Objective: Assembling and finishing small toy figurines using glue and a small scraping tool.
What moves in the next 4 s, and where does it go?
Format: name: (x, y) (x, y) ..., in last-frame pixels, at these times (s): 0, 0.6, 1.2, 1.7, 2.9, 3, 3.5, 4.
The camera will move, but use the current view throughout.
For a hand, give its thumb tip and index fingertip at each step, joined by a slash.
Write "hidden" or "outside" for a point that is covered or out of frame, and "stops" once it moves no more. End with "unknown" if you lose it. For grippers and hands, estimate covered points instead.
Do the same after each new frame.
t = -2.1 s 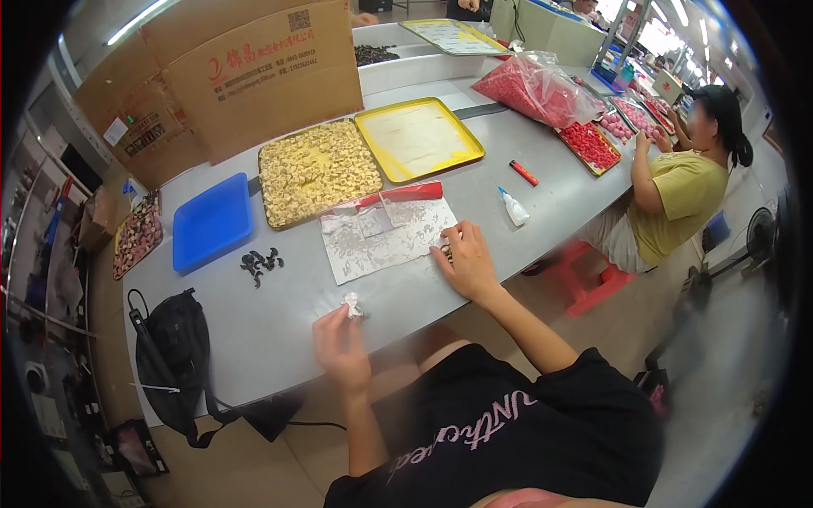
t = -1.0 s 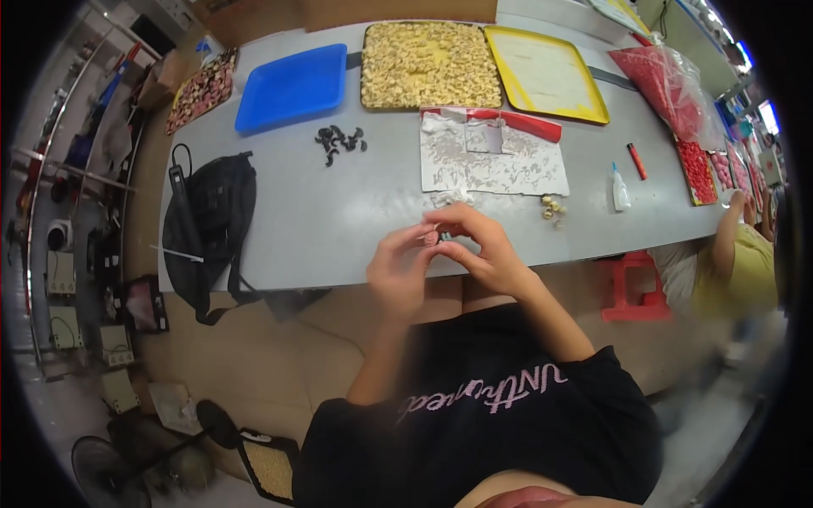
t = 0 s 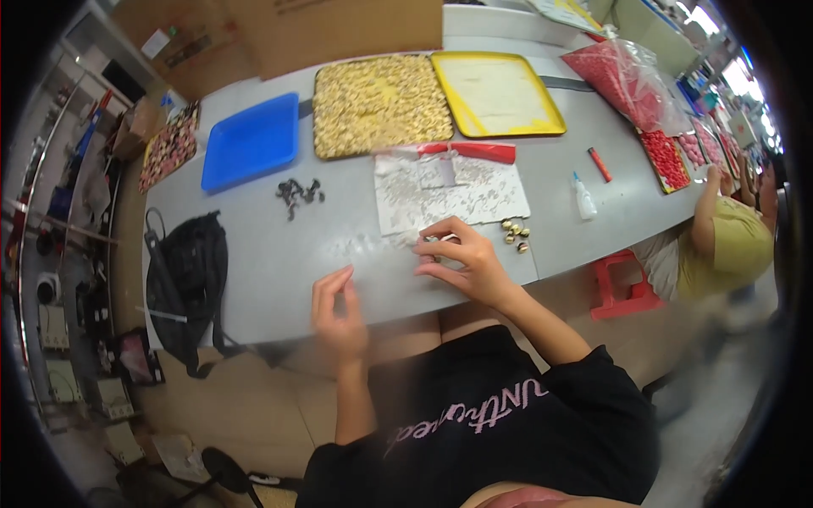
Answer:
bunch of small gold pieces: (516, 235) (516, 235) (499, 231) (496, 232) hidden hidden hidden hidden
single small gold piece: (426, 241) (554, 217) hidden hidden hidden hidden hidden hidden
left hand: (348, 284)/(348, 274) (356, 280)/(357, 268) (361, 284)/(363, 272) (360, 284)/(363, 274) (379, 322)/(360, 298) (388, 325)/(360, 298) (356, 296)/(358, 283) (421, 256)/(418, 234)
right hand: (427, 270)/(424, 250) (543, 208)/(542, 211) (487, 228)/(499, 222) (488, 233)/(495, 224) (555, 6)/(567, 12) (556, 4)/(569, 10) (589, 28)/(586, 25) (567, 201)/(566, 191)

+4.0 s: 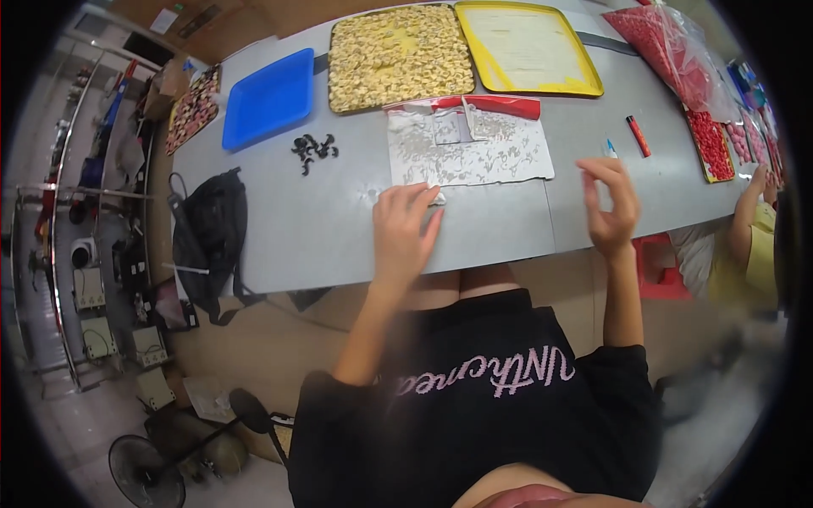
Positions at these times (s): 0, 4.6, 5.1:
crumpled white tissue: (436, 198) (588, 150) (588, 150)
small metal scraping tool: hidden (639, 133) (624, 143)
left hand: (435, 216)/(432, 193) (176, 485)/(138, 471) (318, 172)/(307, 166)
right hand: (593, 176)/(591, 165) (633, 154)/(644, 145) (610, 171)/(623, 161)

